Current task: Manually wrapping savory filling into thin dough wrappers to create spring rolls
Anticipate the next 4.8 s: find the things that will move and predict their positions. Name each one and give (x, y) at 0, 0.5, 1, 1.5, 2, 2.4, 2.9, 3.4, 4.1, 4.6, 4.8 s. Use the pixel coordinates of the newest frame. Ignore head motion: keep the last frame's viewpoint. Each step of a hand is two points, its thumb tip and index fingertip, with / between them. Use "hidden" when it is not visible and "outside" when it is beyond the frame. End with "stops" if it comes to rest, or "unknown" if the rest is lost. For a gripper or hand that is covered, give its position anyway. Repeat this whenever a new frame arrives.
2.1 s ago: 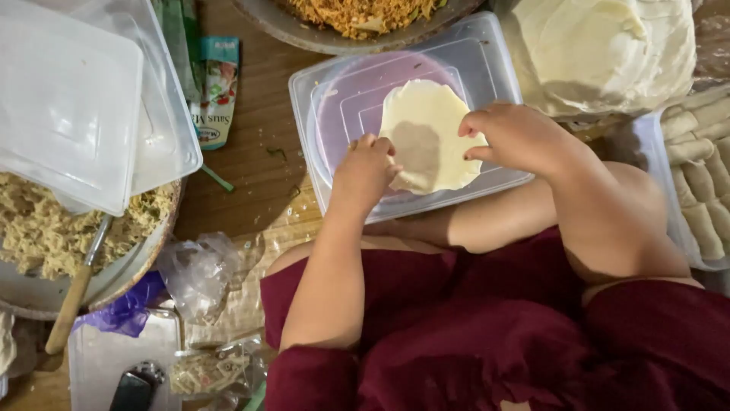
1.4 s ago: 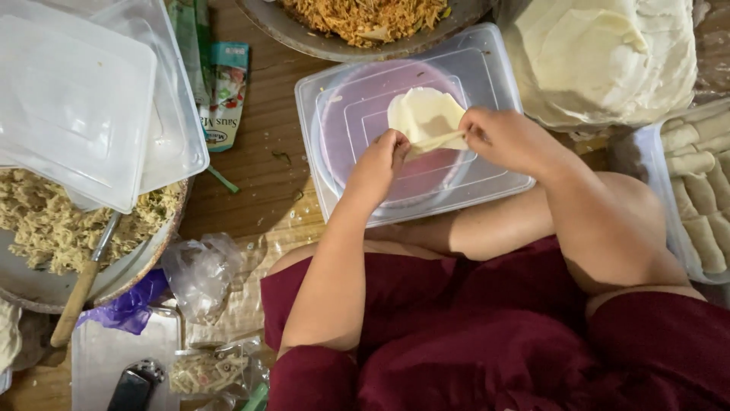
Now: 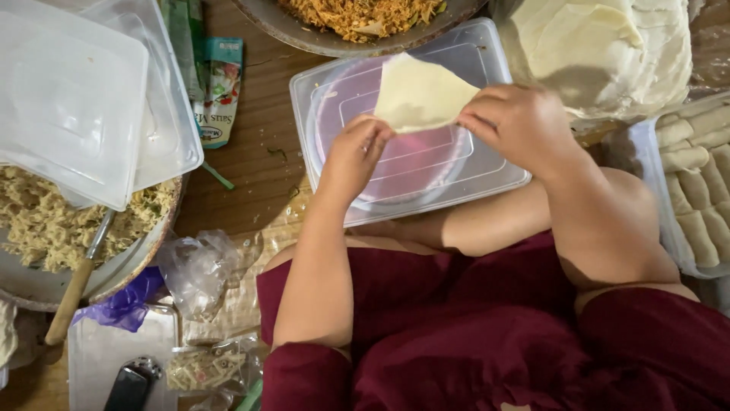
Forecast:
thin dough wrapper: (420, 96) (418, 128) stops
portion of orange shredded filling: hidden hidden hidden hidden outside (415, 61) (420, 146) (413, 152) (420, 149) (420, 149) (416, 146)
left hand: (391, 131)/(390, 138) (397, 188)/(393, 177) (360, 114)/(345, 94) (330, 103)/(284, 91) (326, 108)/(285, 94) (328, 113)/(310, 101) (412, 164)/(407, 130) (408, 167)/(397, 147) (418, 160)/(411, 140) (392, 154)/(383, 148) (401, 187)/(396, 179)
right hand: (465, 115)/(473, 116) (449, 186)/(453, 175) (388, 18)/(380, 4) (367, 38)/(363, 33) outside (435, 77)/(427, 57) (420, 161)/(420, 128) (429, 158)/(426, 150) (446, 141)/(445, 142) (447, 48)/(446, 49) (430, 123)/(439, 112)

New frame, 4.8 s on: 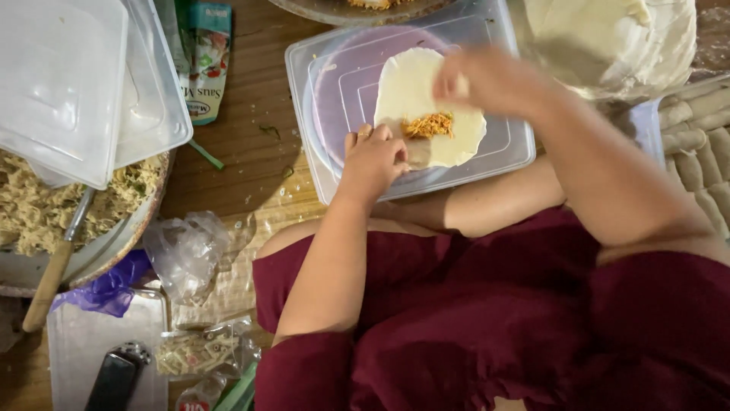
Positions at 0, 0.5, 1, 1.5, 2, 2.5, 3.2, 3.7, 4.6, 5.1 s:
thin dough wrapper: (427, 110) (423, 104) (419, 101) (423, 96) (420, 98) (414, 93) (413, 89) (419, 97) (413, 87) (413, 82)
left hand: (405, 171)/(400, 163) (400, 145)/(393, 144) (389, 131)/(385, 129) (377, 139)/(374, 137) (398, 143)/(398, 136) (411, 144)/(411, 118) (403, 130)/(399, 117) (430, 159)/(430, 126) (397, 116)/(391, 101) (393, 96)/(394, 84)
right hand: (439, 103)/(450, 92) (443, 156)/(453, 145) (430, 131)/(432, 136) (413, 145)/(401, 137) (478, 130)/(480, 121) (433, 127)/(432, 124) (436, 123)/(437, 110) (438, 89)/(451, 88) (432, 104)/(430, 96) (441, 84)/(419, 78)

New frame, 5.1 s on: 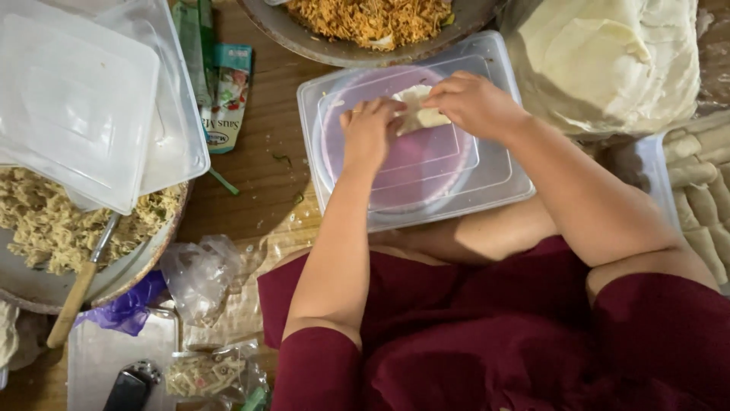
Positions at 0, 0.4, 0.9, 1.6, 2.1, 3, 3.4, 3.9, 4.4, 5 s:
thin dough wrapper: (419, 110) (425, 108) (435, 89) (435, 114) (523, 103) outside outside outside (717, 212) hidden
left hand: (401, 120)/(402, 109) (401, 125)/(406, 105) (406, 107)/(412, 77) (371, 103)/(442, 95) (407, 127)/(466, 91) (430, 134)/(432, 123) (426, 134)/(427, 126) (422, 138)/(424, 128) (423, 138)/(426, 130) (411, 139)/(410, 128)
right hand: (447, 109)/(425, 104) (453, 118)/(437, 96) (457, 98)/(450, 71) (437, 157)/(435, 90) (538, 104)/(524, 81) (721, 234)/(725, 225) outside outside (713, 228)/outside (659, 61)/(674, 47)

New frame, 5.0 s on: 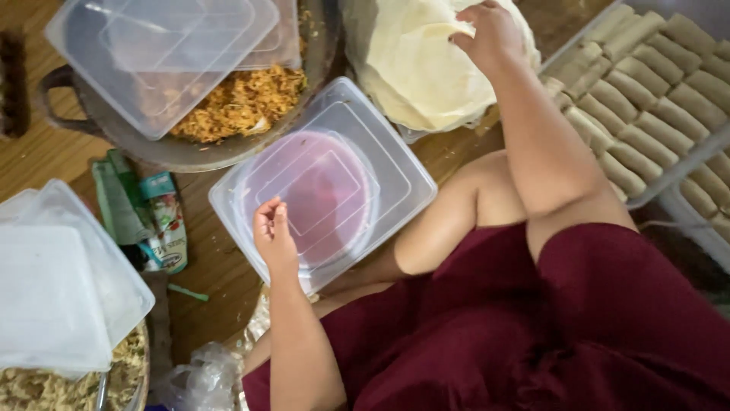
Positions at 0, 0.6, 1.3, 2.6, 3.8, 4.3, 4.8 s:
thin dough wrapper: hidden (431, 69) (423, 85) (328, 226) (313, 184) (303, 183) (303, 183)
left hand: (282, 210)/(278, 200) (288, 205)/(286, 197) (293, 214)/(292, 205) (279, 222)/(288, 235) (330, 238)/(320, 223) (312, 216)/(299, 195) (289, 215)/(279, 202)
right hand: (458, 42)/(463, 27) (449, 51)/(455, 48) (466, 79)/(455, 74) (333, 193)/(333, 197) (274, 90)/(272, 84) unknown

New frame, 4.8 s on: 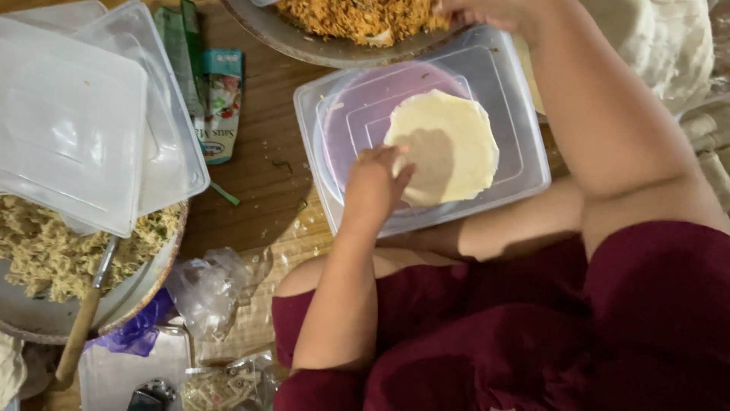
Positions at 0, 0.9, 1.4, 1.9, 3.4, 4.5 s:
thin dough wrapper: (441, 147) (441, 147) (441, 147) (438, 143) (439, 135) (431, 131)
portion of orange shredded filling: (440, 17) (446, 161) (445, 162) (440, 162) hidden hidden
left hand: (411, 169)/(402, 150) (434, 177)/(430, 156) (426, 178)/(419, 153) (424, 205)/(420, 188) (411, 179)/(415, 169) (444, 190)/(432, 148)
right hand: (442, 13)/(438, 13) (461, 171)/(448, 150) (458, 175)/(448, 145) (473, 192)/(473, 179) (485, 163)/(468, 139) (463, 147)/(450, 136)

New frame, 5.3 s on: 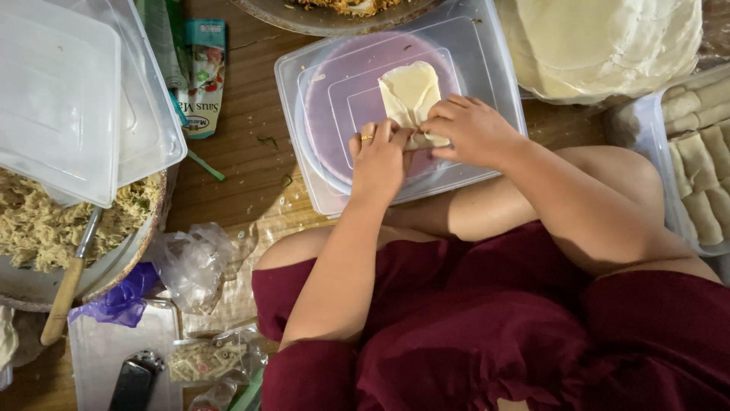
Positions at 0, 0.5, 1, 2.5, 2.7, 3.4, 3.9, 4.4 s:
thin dough wrapper: (412, 104) (414, 92) (420, 92) (412, 97) (412, 97) outside outside hidden
left hand: (408, 148)/(409, 131) (412, 138)/(404, 118) (406, 115)/(405, 92) (364, 93)/(408, 82) (350, 100)/(409, 73) (443, 101)/(440, 83) (391, 109)/(389, 97) (343, 104)/(338, 93)
right hand: (436, 151)/(427, 129) (433, 130)/(428, 111) (441, 108)/(421, 88) (408, 151)/(399, 76) (408, 138)/(421, 53) outside outside outside

